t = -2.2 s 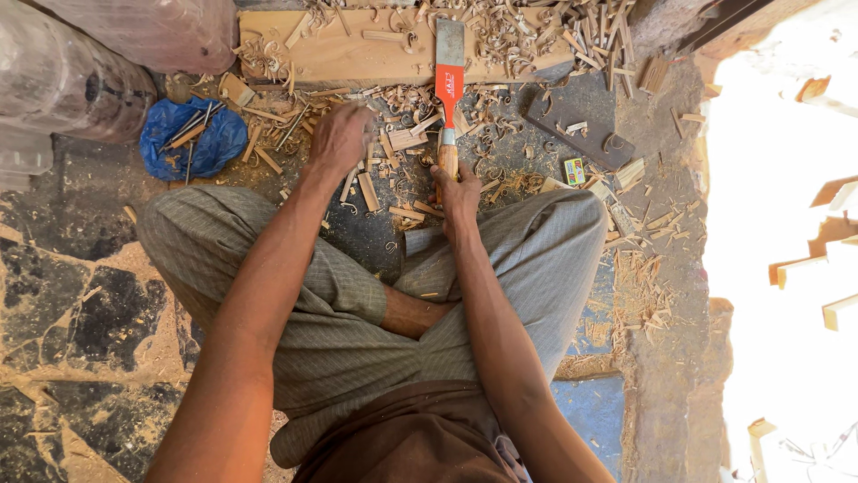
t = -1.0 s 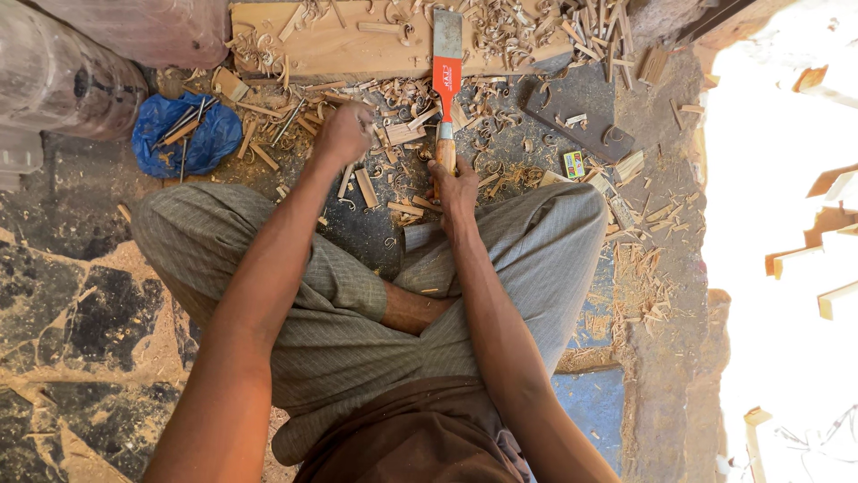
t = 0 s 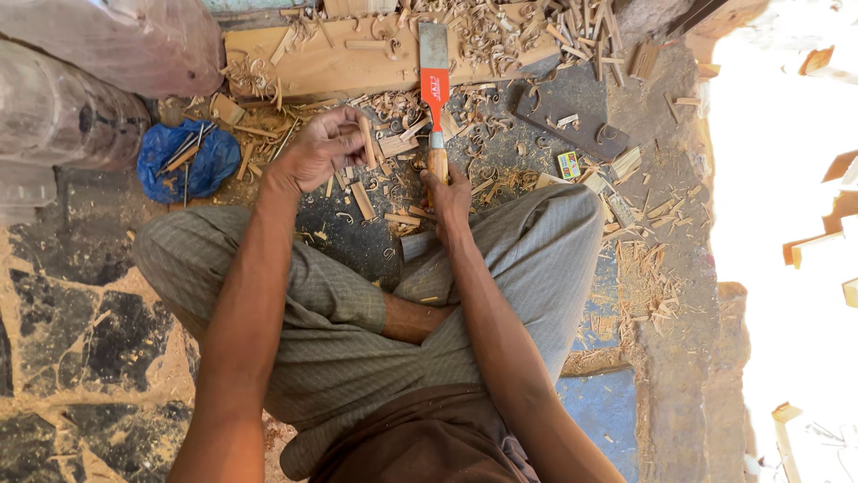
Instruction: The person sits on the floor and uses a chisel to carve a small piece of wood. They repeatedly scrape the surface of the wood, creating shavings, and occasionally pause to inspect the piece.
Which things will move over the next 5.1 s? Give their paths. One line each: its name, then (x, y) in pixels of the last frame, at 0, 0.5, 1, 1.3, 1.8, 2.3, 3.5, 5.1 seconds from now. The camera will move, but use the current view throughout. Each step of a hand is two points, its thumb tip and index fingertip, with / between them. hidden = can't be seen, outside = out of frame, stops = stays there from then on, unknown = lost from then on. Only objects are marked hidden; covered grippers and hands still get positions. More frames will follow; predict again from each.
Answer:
red chisel with wooden handle: (436, 99) (436, 98) (443, 97) (442, 97) (439, 97) (438, 97) (404, 79) (367, 100)
small wooden peg: (402, 219) (402, 219) (402, 219) (402, 219) (410, 159) (378, 82) (373, 22) hidden
thin wooden stick: (367, 142) (363, 129) (344, 147) (344, 147) (344, 147) hidden hidden hidden
left hand: (362, 138)/(368, 125) (360, 126)/(365, 106) (346, 151)/(331, 141) (392, 219)/(395, 209) (403, 178)/(405, 174) (364, 93)/(358, 88) (384, 51)/(341, 10) unknown
right hand: (423, 175)/(436, 161) (424, 174)/(436, 161) (437, 169)/(444, 159) (436, 171)/(443, 162) (433, 170)/(439, 164) (432, 169)/(435, 166) (414, 165)/(433, 131) (370, 149)/(372, 143)

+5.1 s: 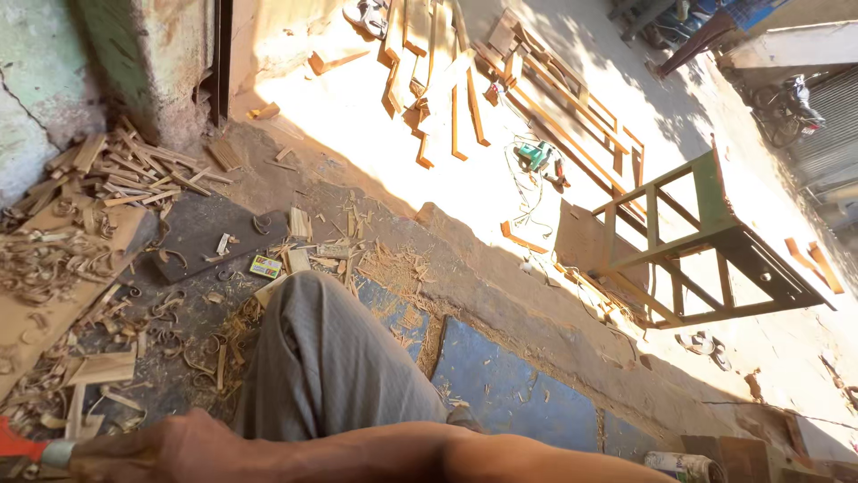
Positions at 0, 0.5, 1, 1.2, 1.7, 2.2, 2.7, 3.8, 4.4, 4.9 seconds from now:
red chisel with wooden handle: (19, 445) (20, 409) (11, 422) outside outside outside outside (72, 324) (19, 406) (7, 411)
right hand: (101, 471)/(90, 462) (125, 433)/(109, 416) (137, 433)/(130, 404) (111, 435)/(111, 404) (113, 444)/(105, 417) (112, 437)/(108, 411) (73, 443)/(77, 412) (179, 378)/(163, 330) (155, 423)/(139, 394) (150, 423)/(137, 396)

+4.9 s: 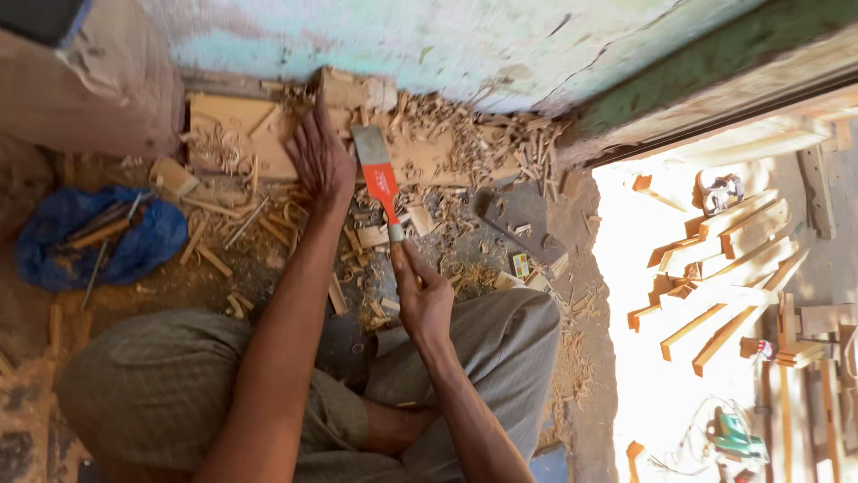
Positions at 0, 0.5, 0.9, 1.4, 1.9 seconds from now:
red chisel with wooden handle: (385, 195) (382, 190) (376, 176) (419, 199) (421, 194)
left hand: (340, 136)/(314, 85) (342, 142)/(310, 90) (328, 138)/(307, 88) (345, 143)/(350, 120) (352, 148)/(349, 130)
right hand: (405, 268)/(411, 249) (398, 241)/(409, 228) (389, 238)/(393, 225) (413, 268)/(434, 241) (421, 269)/(438, 247)

